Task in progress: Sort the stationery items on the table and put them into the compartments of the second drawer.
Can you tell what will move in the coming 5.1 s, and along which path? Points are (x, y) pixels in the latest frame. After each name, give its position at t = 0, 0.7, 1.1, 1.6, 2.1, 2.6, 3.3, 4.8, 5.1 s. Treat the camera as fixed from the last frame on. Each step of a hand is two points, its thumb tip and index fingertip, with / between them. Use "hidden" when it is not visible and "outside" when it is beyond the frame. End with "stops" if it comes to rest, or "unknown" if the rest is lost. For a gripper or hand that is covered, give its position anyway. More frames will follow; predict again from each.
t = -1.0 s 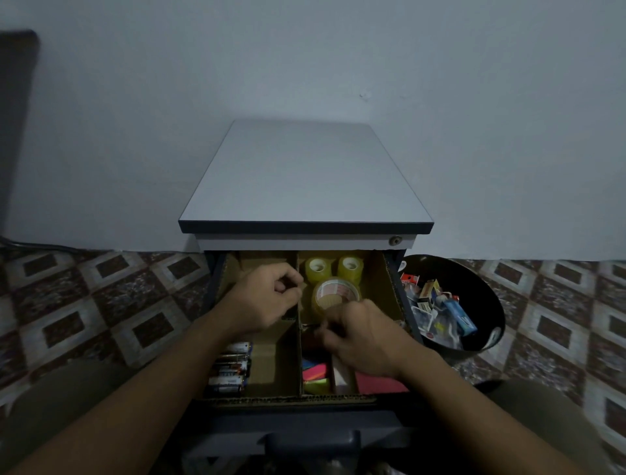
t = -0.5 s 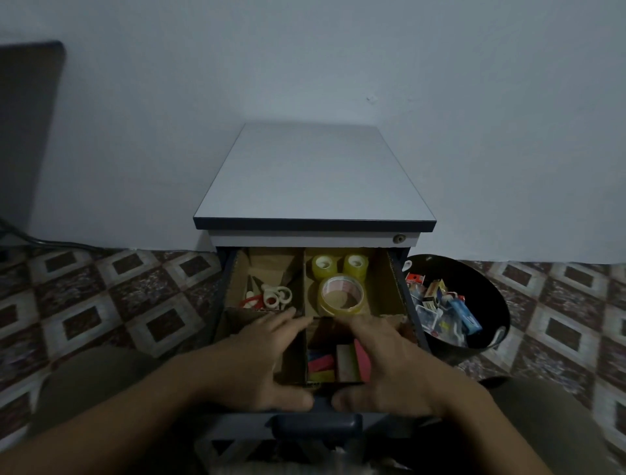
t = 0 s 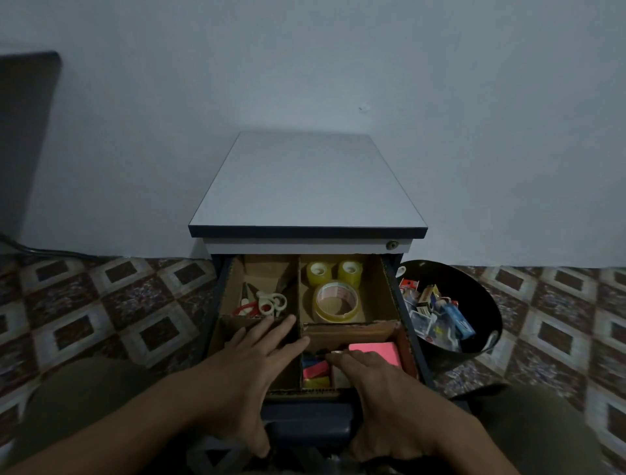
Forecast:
grey drawer with cardboard compartments: (309, 353) (308, 327) (308, 301) (309, 303) (309, 290) (308, 277) (309, 271) stops
left hand: (278, 449)/(315, 332) (280, 370)/(295, 286) (277, 317)/(241, 260) (282, 315)/(193, 315) (284, 293)/(200, 290) (287, 264)/(210, 267) (287, 257)/(214, 259) (291, 206)/(282, 202) (291, 206)/(281, 195)
right hand: (342, 449)/(321, 343) (346, 386)/(337, 340) (330, 328)/(367, 277) (348, 317)/(415, 314) (342, 292)/(410, 293) (335, 266)/(399, 270) (334, 258)/(395, 262) (321, 209)/(331, 208) (322, 209)/(333, 204)

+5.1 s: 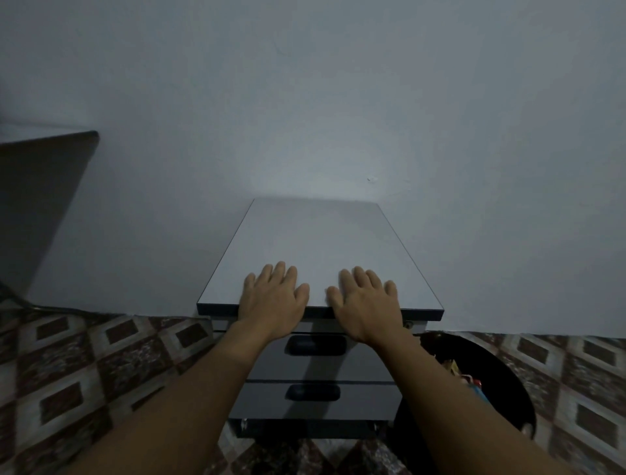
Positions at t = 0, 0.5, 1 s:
left hand: (302, 283)/(292, 269) (301, 285)/(291, 266) (299, 282)/(290, 306)
right hand: (333, 288)/(344, 280) (335, 290)/(343, 272) (332, 304)/(341, 305)

